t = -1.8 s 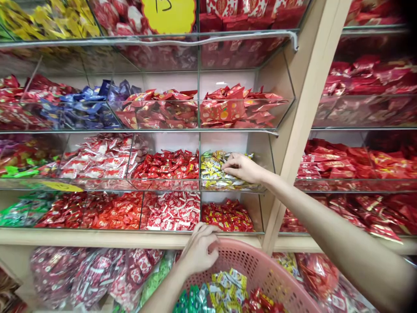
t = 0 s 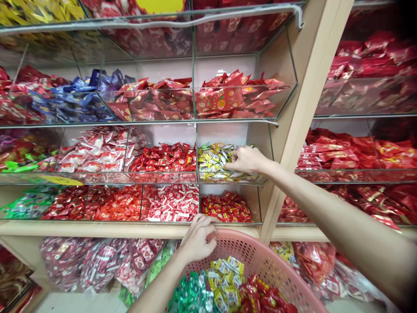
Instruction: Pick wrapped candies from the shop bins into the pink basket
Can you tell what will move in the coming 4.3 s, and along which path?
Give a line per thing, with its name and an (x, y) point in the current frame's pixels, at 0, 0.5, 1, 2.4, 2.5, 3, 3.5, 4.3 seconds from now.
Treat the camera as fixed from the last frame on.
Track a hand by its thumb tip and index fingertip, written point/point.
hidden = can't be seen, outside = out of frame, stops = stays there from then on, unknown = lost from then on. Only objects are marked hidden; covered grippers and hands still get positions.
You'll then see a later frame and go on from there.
pink perforated plastic basket: (244, 275) (243, 311) (233, 303) (238, 269) (238, 270) (239, 298) (236, 300) (238, 271)
yellow and white wrapped candy: (230, 159) (236, 153) hidden hidden hidden hidden hidden hidden
yellow and white wrapped candy: hidden hidden hidden hidden (214, 159) (225, 198) (217, 270) hidden
left hand: (212, 239)/(220, 237) (213, 238)/(220, 238) (208, 232)/(217, 232) stops
right hand: (225, 166)/(235, 166) (237, 159)/(244, 164) (221, 279)/(223, 271) (214, 164)/(217, 166) (215, 162)/(218, 166) (230, 188)/(233, 194) (218, 265)/(224, 276) (207, 169)/(208, 170)

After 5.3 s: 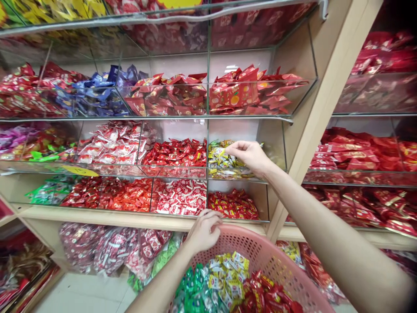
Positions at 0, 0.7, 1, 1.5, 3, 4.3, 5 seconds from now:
pink perforated plastic basket: (248, 274) (243, 291) (241, 273) (246, 264) (248, 285) (240, 252) (242, 256)
yellow and white wrapped candy: (222, 152) (229, 272) hidden hidden hidden hidden hidden
right hand: (225, 151)/(227, 152) (230, 269)/(233, 276) (228, 252)/(230, 253) (223, 159)/(226, 160) (244, 221)/(244, 225) (221, 144)/(218, 146) (226, 141)/(225, 146)

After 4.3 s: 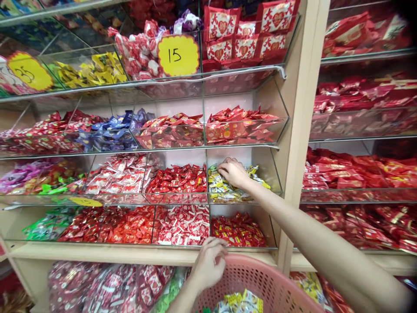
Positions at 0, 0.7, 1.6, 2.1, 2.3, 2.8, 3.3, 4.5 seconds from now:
pink perforated plastic basket: (251, 289) (253, 294) outside (253, 306) (251, 303) (256, 296) (255, 297) outside
yellow and white wrapped candy: hidden (221, 170) (233, 282) hidden hidden hidden hidden hidden
yellow and white wrapped candy: hidden hidden hidden hidden hidden hidden (214, 183) (250, 295)
right hand: (221, 169)/(218, 171) (225, 166)/(224, 171) (239, 271)/(244, 287) (241, 281)/(244, 284) (236, 235)/(234, 234) (217, 190)/(216, 183) (216, 182)/(217, 184) (256, 287)/(257, 298)

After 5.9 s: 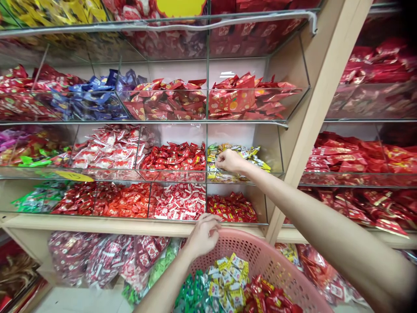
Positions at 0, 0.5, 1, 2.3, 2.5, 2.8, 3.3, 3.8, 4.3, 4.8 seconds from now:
pink perforated plastic basket: (246, 276) (251, 305) (253, 308) (242, 251) (244, 253) (246, 255) (247, 268) (249, 293) (242, 297) (240, 266)
yellow and white wrapped candy: (216, 162) (240, 161) (234, 264) hidden hidden hidden hidden hidden hidden hidden
yellow and white wrapped candy: hidden hidden hidden hidden hidden (228, 151) (233, 146) (236, 256) (217, 273) hidden
right hand: (219, 166)/(218, 169) (248, 156)/(248, 161) (236, 252)/(239, 262) (226, 154)/(230, 157) (227, 155)/(231, 158) (231, 154)/(231, 156) (240, 139)/(238, 144) (246, 251)/(246, 260) (220, 263)/(219, 272) (229, 225)/(227, 233)

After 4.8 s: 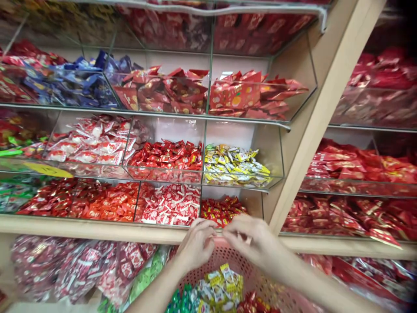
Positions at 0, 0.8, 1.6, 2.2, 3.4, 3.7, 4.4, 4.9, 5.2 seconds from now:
pink perforated plastic basket: (235, 280) (226, 258) (228, 255) (226, 258) (227, 280) (232, 277) (231, 273) (236, 287) (237, 300)
yellow and white wrapped candy: hidden hidden (222, 158) (227, 144) hidden hidden hidden hidden hidden
yellow and white wrapped candy: hidden hidden hidden hidden hidden hidden (221, 166) (240, 156) (230, 257)
left hand: (210, 241)/(221, 241) (211, 246)/(213, 241) (214, 236)/(214, 239) (213, 236)/(214, 240) (216, 235)/(215, 240) stops
right hand: (226, 232)/(223, 242) (223, 154)/(223, 158) (221, 164)/(222, 157) (235, 141)/(234, 144) (228, 252)/(236, 265) (232, 177)/(236, 184) (225, 169)/(225, 171) (244, 158)/(247, 160) (245, 250)/(248, 257)

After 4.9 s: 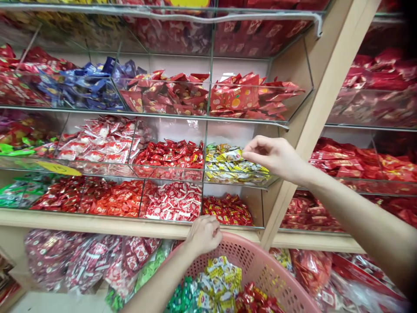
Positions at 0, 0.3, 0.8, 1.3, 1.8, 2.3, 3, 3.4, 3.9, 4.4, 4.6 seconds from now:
pink perforated plastic basket: (236, 278) (236, 290) (233, 289) (233, 274) (228, 266) (232, 269) (235, 297) (231, 296) (232, 284) (232, 268) (230, 262)
yellow and white wrapped candy: (239, 155) (229, 249) (225, 278) hidden hidden hidden hidden hidden hidden hidden hidden
yellow and white wrapped candy: hidden hidden hidden hidden hidden (227, 155) (227, 261) (210, 262) hidden hidden hidden
right hand: (243, 156)/(246, 159) (243, 242)/(246, 249) (231, 278)/(231, 284) (228, 190)/(228, 194) (219, 170)/(222, 168) (229, 156)/(228, 160) (229, 256)/(233, 264) (214, 260)/(217, 263) (221, 260)/(219, 263) (228, 160)/(229, 163) (219, 161)/(221, 161)

